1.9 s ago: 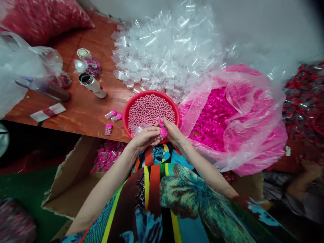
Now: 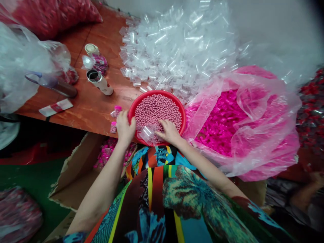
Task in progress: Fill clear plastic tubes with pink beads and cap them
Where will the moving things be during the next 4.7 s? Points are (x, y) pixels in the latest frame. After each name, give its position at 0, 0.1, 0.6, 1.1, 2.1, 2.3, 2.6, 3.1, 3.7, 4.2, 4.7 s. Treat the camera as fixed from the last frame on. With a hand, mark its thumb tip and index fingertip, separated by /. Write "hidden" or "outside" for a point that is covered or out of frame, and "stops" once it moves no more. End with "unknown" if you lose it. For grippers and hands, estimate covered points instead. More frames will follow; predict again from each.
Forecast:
clear plastic tube: hidden (155, 127) (159, 121) (160, 123) (157, 115) (163, 117) (167, 120) (173, 126) (169, 127) (168, 128) (164, 126)
pink tube cap: hidden hidden hidden hidden hidden hidden (197, 137) (209, 125) (170, 120) (177, 120) hidden
right hand: (157, 132)/(159, 124) (156, 129)/(156, 125) (161, 123)/(159, 117) (164, 122)/(163, 125) (207, 131)/(204, 130) (201, 136)/(201, 136) (197, 137)/(198, 138) (208, 129)/(207, 123) (179, 126)/(176, 124) (178, 123)/(178, 118) unknown

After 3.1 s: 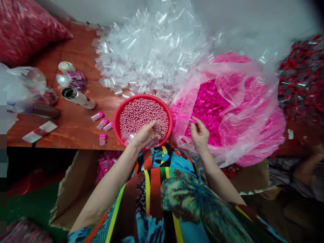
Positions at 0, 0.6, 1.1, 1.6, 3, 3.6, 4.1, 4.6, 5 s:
clear plastic tube: (157, 128) (154, 130) (154, 131) (150, 129) (154, 134) (153, 133) (151, 134) (127, 125) (109, 118)
pink tube cap: (192, 121) (153, 123) (162, 121) hidden (155, 127) (156, 127) (152, 127) (127, 120) (107, 114)
left hand: (157, 120)/(163, 123) (159, 128)/(161, 129) (151, 129)/(155, 129) (148, 133)/(149, 129) (152, 132)/(154, 128) (152, 132)/(153, 132) (151, 129)/(152, 133) unknown
right hand: (191, 125)/(190, 118) (159, 128)/(157, 126) (159, 125)/(159, 120) unknown

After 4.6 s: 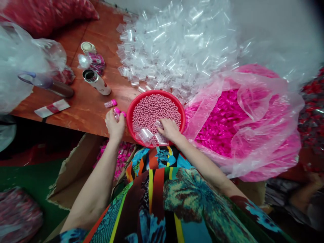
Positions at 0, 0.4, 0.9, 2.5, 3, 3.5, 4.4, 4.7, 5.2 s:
clear plastic tube: (139, 117) (122, 107) stops
pink tube cap: (139, 112) (121, 103) stops
clear plastic tube: (158, 124) (158, 124) (150, 117) (156, 116) (148, 114) (160, 114) (167, 126) (162, 129) (163, 132)
pink tube cap: hidden hidden hidden hidden hidden hidden hidden (169, 119) (164, 124)
right hand: (158, 128)/(159, 123) (162, 125)/(165, 117) (170, 127)/(167, 126) (199, 142)/(198, 141) (207, 141)/(204, 141) (202, 135)/(201, 134) unknown

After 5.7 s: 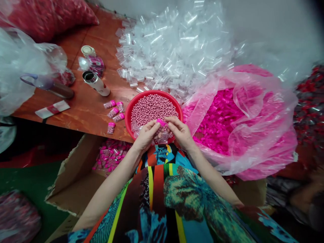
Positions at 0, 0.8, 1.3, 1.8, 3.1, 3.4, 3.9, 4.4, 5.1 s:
clear plastic tube: (159, 130) (160, 132) (161, 133) hidden (104, 111) stops
pink tube cap: (161, 122) (160, 124) (162, 126) hidden (101, 115) stops
clear plastic tube: hidden hidden hidden (157, 133) (158, 118) (159, 117) (166, 120) (169, 125) (168, 124)
left hand: (162, 124)/(163, 126) (163, 126)/(162, 129) (163, 127)/(163, 131) (132, 119)/(130, 113) (159, 122)/(160, 118) (161, 122)/(160, 113) (166, 117)/(167, 115) (168, 119)/(170, 119) (169, 126)/(171, 124)
right hand: (167, 125)/(165, 121) (157, 135)/(157, 123) (156, 136)/(157, 126) (156, 138)/(160, 134) (176, 128)/(175, 127) (206, 129)/(200, 128) (194, 137)/(195, 136) (199, 135)/(199, 135) (172, 121)/(169, 117)

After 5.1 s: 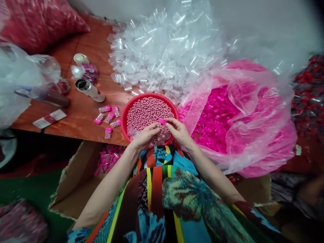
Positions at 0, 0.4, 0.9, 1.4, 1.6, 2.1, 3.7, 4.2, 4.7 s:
clear plastic tube: (159, 128) (156, 130) (155, 131) (157, 134) (156, 135) (157, 134) (100, 108) stops
pink tube cap: (162, 122) (157, 124) (155, 124) (157, 128) (156, 128) (156, 126) (102, 111) stops
clear plastic tube: hidden hidden hidden hidden hidden hidden (150, 127) (149, 124) (152, 114)
left hand: (162, 129)/(165, 126) (153, 129)/(157, 128) (151, 130)/(154, 127) (157, 131)/(159, 130) (155, 132)/(155, 131) (156, 130)/(157, 130) (153, 132)/(150, 125) (152, 127)/(152, 120) (154, 122)/(156, 121)
right hand: (165, 124)/(162, 120) (161, 127)/(154, 125) (155, 128)/(150, 126) (157, 133)/(152, 134) (158, 132)/(156, 124) (152, 139)/(151, 124) (155, 126)/(153, 129) (157, 127)/(154, 133) (206, 132)/(202, 132)

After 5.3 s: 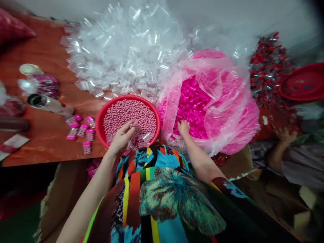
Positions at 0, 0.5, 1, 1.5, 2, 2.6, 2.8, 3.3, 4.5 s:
clear plastic tube: (134, 125) (136, 130) (133, 128) (130, 126) (131, 133) (130, 136) stops
pink tube cap: hidden hidden (152, 129) (150, 126) (133, 126) (132, 125) (132, 132) (130, 131) (127, 129)

